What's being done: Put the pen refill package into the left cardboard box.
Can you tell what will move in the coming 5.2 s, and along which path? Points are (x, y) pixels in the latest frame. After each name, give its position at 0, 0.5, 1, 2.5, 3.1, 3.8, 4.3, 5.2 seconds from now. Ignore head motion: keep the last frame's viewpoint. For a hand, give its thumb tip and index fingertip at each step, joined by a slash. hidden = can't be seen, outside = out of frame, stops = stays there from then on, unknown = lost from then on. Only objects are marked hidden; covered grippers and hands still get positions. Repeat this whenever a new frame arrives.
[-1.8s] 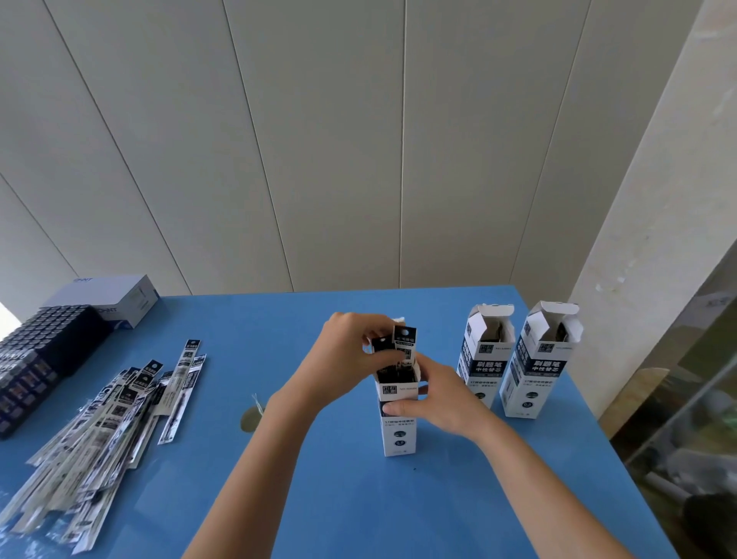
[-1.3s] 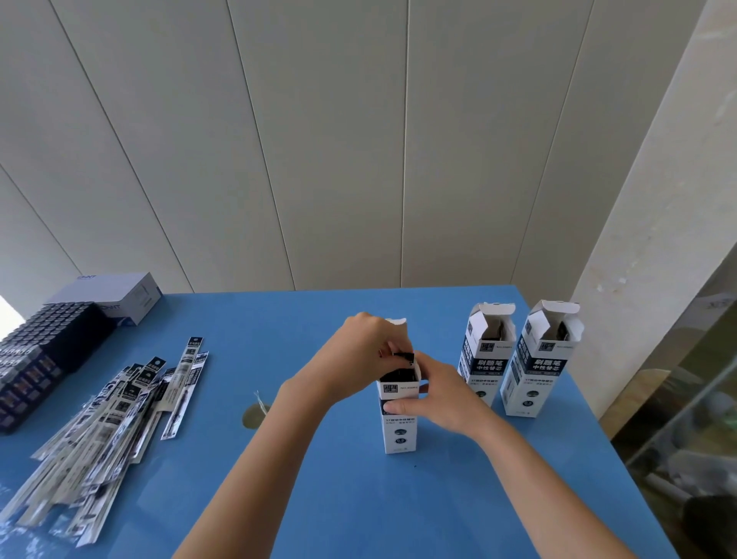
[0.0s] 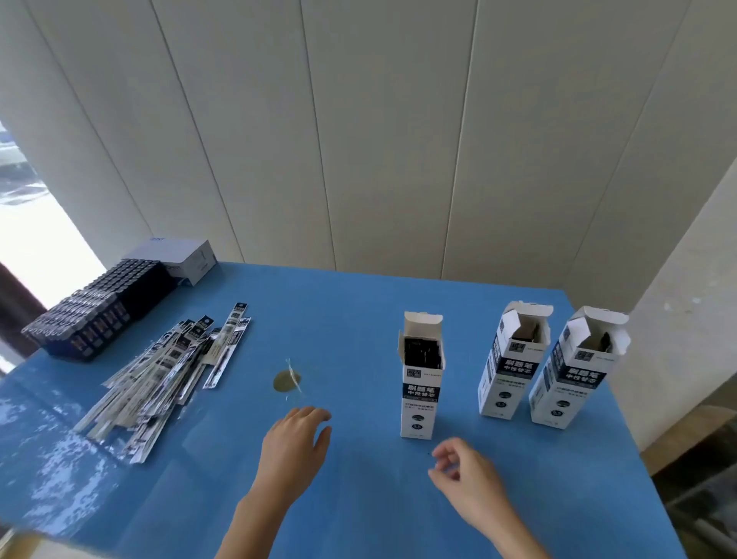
bunch of pen refill packets: (226, 335) (226, 335) (226, 335) (227, 341) (197, 377) (213, 371) (195, 376) (216, 418)
bunch of pen refill packets: hidden hidden hidden (130, 362) (128, 371) (98, 367) (109, 368) (96, 369)
left hand: (329, 417)/(333, 403) (183, 477)/(190, 452) (8, 519)/(28, 495) (125, 366)/(126, 359) (124, 373)/(120, 371) (101, 366)/(100, 367) (122, 380)/(107, 386) (113, 382)/(85, 388)
right hand: (427, 468)/(433, 458) (264, 484)/(264, 470) (139, 478)/(141, 470) (220, 347)/(233, 350) (190, 379)/(190, 384) (198, 378)/(204, 389) (183, 385)/(178, 388) (201, 415)/(197, 430)

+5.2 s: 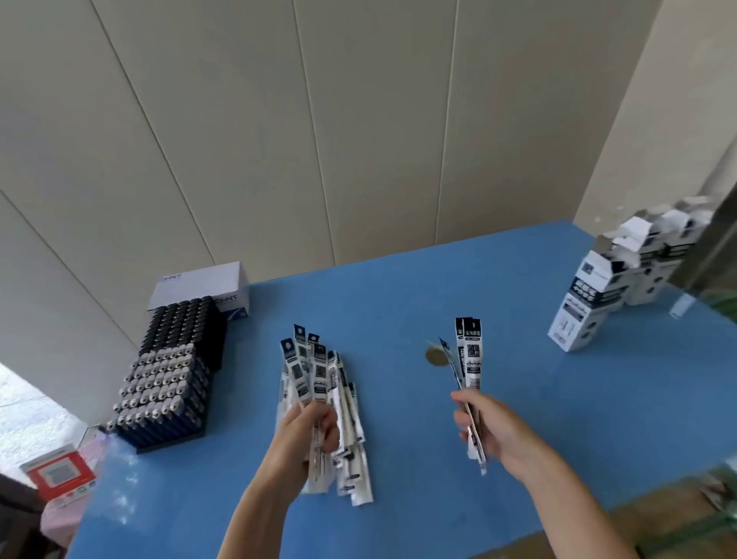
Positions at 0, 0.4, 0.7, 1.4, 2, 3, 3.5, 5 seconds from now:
bunch of pen refill packets: (469, 390) (620, 408) (665, 392) (614, 410) (630, 397) (726, 191) (674, 184) (636, 203)
bunch of pen refill packets: (309, 403) (478, 417) (567, 398) (556, 386) (592, 397) (589, 257) (585, 254) (591, 238)
left hand: (330, 411)/(320, 424) (495, 406)/(503, 431) (582, 388)/(619, 410) (564, 398)/(567, 400) (621, 401)/(625, 409) (616, 256)/(601, 273) (597, 261)/(609, 270) (604, 259)/(607, 248)
right hand: (447, 395)/(464, 406) (588, 404)/(606, 429) (660, 377)/(660, 414) (606, 399)/(636, 416) (618, 405)/(621, 406) (695, 202)/(680, 217) (658, 193)/(667, 220) (623, 214)/(630, 220)

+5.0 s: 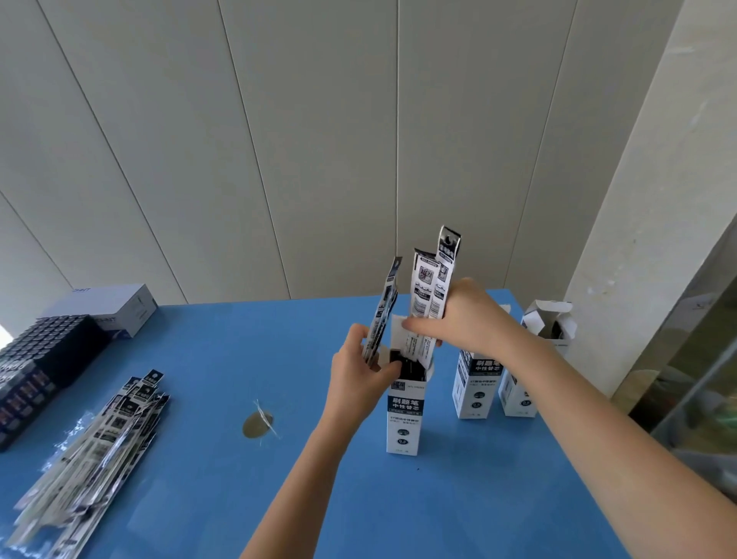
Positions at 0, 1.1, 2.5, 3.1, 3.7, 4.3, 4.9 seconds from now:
bunch of pen refill packets: (428, 302) (422, 295) (407, 315) (403, 333) (401, 354) (399, 355) hidden
bunch of pen refill packets: (375, 334) (379, 342) (364, 339) (358, 345) (355, 346) (356, 344) (315, 327)
left hand: (394, 361)/(380, 351) (393, 359)/(367, 371) (382, 355)/(381, 353) (381, 352)/(378, 350) (378, 352)/(375, 350) (379, 353)/(376, 347) (342, 328)/(351, 350)
right hand: (403, 314)/(425, 321) (394, 318)/(398, 311) (379, 345)/(392, 335) (387, 349)/(418, 344) (385, 347)/(389, 343) (393, 338)/(391, 338) (461, 355)/(439, 343)

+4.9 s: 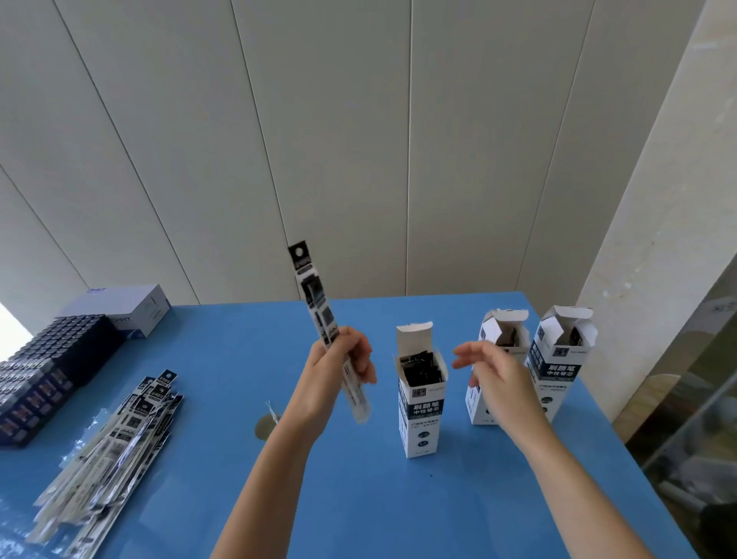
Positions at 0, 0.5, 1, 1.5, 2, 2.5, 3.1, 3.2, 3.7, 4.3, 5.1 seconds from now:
bunch of pen refill packets: (329, 332) (365, 328) (373, 333) (380, 335) (397, 332) (408, 338) (415, 363) (416, 365) (416, 370) (418, 375) (417, 369)
left hand: (356, 333)/(366, 356) (399, 328)/(403, 348) (413, 342)/(421, 342) (414, 349)/(426, 346) (425, 353)/(417, 350) (418, 352)/(412, 345) (420, 370)/(422, 368) (419, 366)/(421, 361) (410, 365)/(412, 368) (422, 371)/(431, 380) (416, 382)/(428, 380)
right hand: (476, 362)/(454, 348) (406, 420)/(408, 375) (405, 418)/(406, 374) (407, 418)/(408, 382) (401, 419)/(399, 378) (401, 416)/(403, 379) (399, 419)/(402, 383) (401, 419)/(402, 383) (400, 420)/(402, 384) (399, 421)/(398, 374) (400, 419)/(404, 378)

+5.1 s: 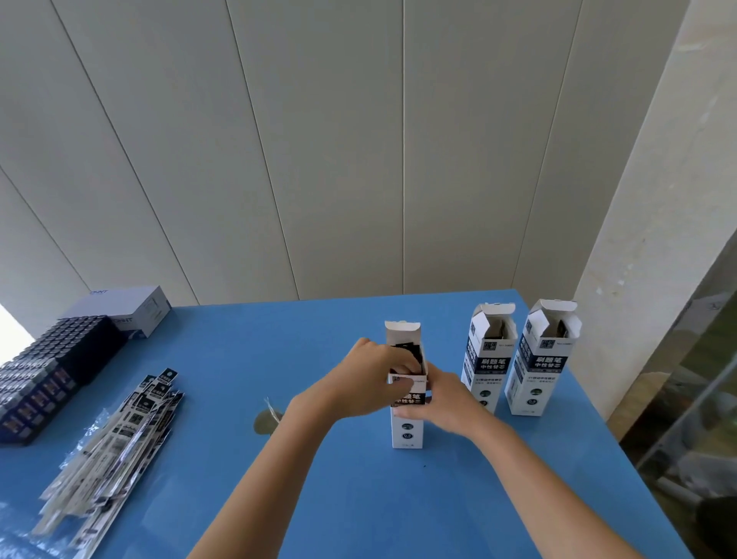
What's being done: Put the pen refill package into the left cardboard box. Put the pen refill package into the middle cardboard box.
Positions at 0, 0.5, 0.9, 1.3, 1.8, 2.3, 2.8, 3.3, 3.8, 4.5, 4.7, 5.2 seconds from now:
white and black cardboard refill box: (408, 401) (407, 400) (407, 400) (406, 400) (409, 400) (408, 399) (391, 382) stops
left hand: (406, 373)/(419, 372) (393, 356)/(418, 349) (399, 357)/(415, 354) (392, 358)/(419, 351) (403, 358)/(420, 346) (395, 357)/(416, 347) (316, 410)/(332, 404) (257, 491)/(272, 482) outside outside outside/(17, 508) (52, 460)/(66, 445)
right hand: (392, 410)/(397, 372) (400, 370)/(392, 352) (416, 349)/(387, 351) (417, 351)/(396, 350) (414, 346)/(392, 350) (395, 399)/(398, 367) (395, 408)/(393, 378) (407, 475)/(405, 455) (230, 558)/(225, 546) outside/(120, 504) (67, 539)/(126, 478) (159, 422)/(186, 417)

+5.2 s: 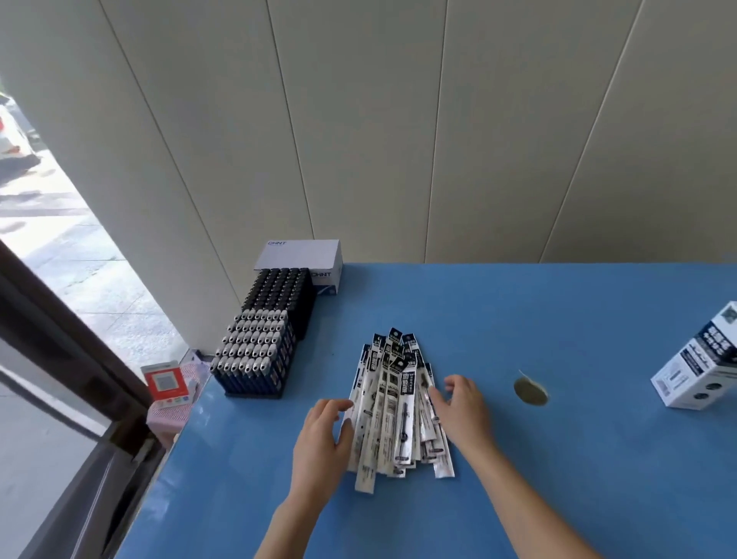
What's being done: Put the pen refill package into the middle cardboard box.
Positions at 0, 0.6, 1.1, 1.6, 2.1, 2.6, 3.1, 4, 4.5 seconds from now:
bunch of pen refill packets: (433, 409) (424, 418) (453, 413) (468, 422) (466, 422) (461, 419) (450, 414) (673, 484) outside
bunch of pen refill packets: (358, 398) (358, 398) (358, 398) (358, 398) (359, 404) (354, 405) (335, 392) (496, 412) outside
left hand: (347, 416)/(353, 402) (336, 407)/(342, 393) (346, 408)/(349, 396) (377, 391)/(351, 387) (370, 397)/(351, 404) (361, 394)/(354, 403) (328, 393)/(335, 391) (499, 402)/(517, 407) outside
right hand: (430, 385)/(444, 380) (419, 415)/(436, 412) (448, 411)/(449, 409) (465, 402)/(457, 406) (443, 383)/(439, 404) (437, 385)/(435, 403) (416, 392)/(431, 405) (648, 460)/(655, 478) outside

